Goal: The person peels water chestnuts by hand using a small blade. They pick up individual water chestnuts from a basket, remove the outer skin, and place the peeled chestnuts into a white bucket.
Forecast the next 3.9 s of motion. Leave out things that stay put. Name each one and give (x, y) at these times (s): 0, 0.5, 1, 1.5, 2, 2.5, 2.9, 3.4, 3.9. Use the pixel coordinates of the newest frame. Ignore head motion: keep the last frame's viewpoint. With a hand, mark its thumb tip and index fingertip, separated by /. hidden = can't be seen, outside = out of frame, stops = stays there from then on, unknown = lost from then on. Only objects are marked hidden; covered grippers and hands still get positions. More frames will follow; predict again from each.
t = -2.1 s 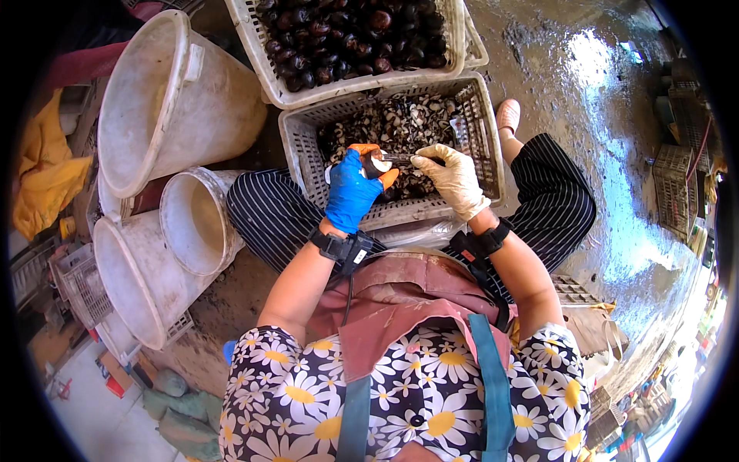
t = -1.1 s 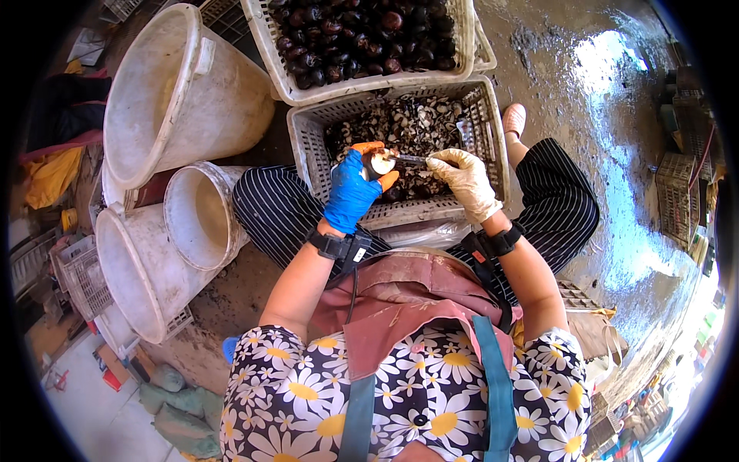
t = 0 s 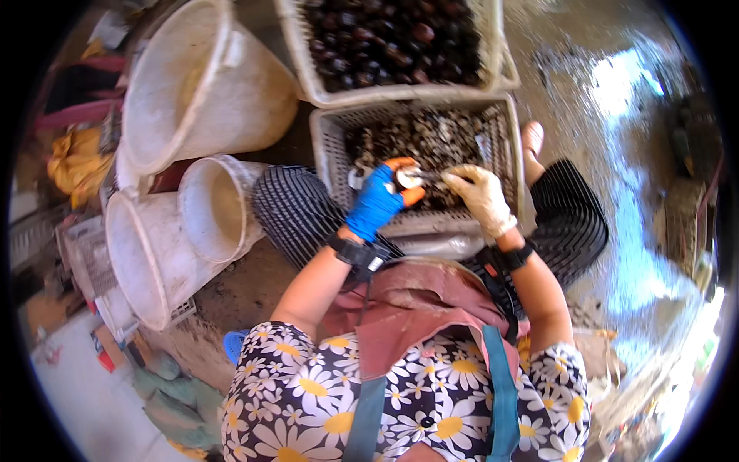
partly peeled water chestnut: (408, 177) (420, 201) (422, 184) (419, 172) (425, 177) (423, 179) stops
small metal peeling blade: (430, 176) (447, 190) (437, 173) (445, 162) (452, 162) (428, 170) (436, 163) (442, 172) (444, 171)
left hand: (425, 197)/(419, 168) (426, 212)/(430, 184) (429, 191)/(434, 165) (421, 174)/(420, 161) (425, 179)/(428, 168) (417, 181)/(424, 166) stops
right hand: (449, 180)/(450, 179) (452, 185)/(452, 183) (451, 178)/(448, 183) (460, 171)/(457, 168) (469, 173)/(469, 168) (448, 179)/(451, 169) (453, 174)/(455, 166) (462, 180)/(465, 167) (458, 179)/(455, 173)

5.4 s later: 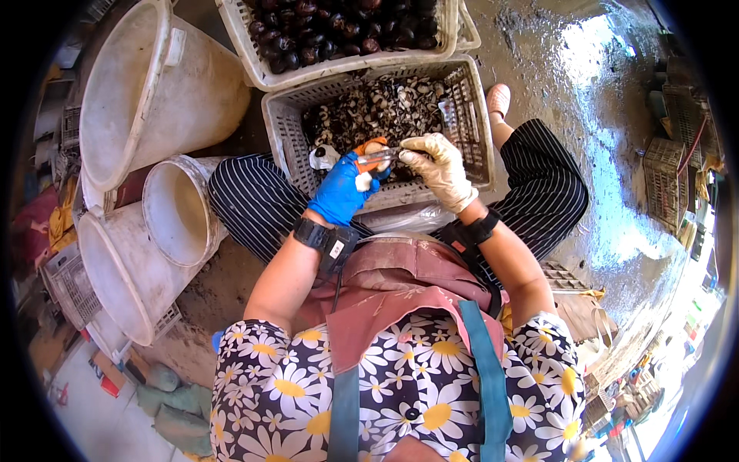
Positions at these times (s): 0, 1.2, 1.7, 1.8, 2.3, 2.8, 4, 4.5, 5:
partly peeled water chestnut: (376, 154) (391, 167) (384, 153) (385, 149) (375, 157) (378, 162) (383, 159) stops
small metal peeling blade: (383, 155) (392, 153) (402, 131) (401, 131) (384, 147) (404, 135) (386, 150) (398, 145) (409, 139)
left hand: (376, 156)/(387, 148) (391, 171)/(368, 124) (379, 151)/(388, 135) (378, 150)/(386, 133) (375, 157)/(375, 133) (371, 165)/(375, 147) (375, 160)/(381, 141) (376, 159)/(384, 146) (377, 164)/(384, 150)
right hand: (409, 153)/(411, 143) (409, 156)/(412, 152) (422, 140)/(421, 133) (420, 143)/(420, 133) (409, 151)/(410, 142) (419, 141)/(421, 135) (410, 152)/(411, 143) (417, 152)/(417, 145) (423, 149)/(423, 142)

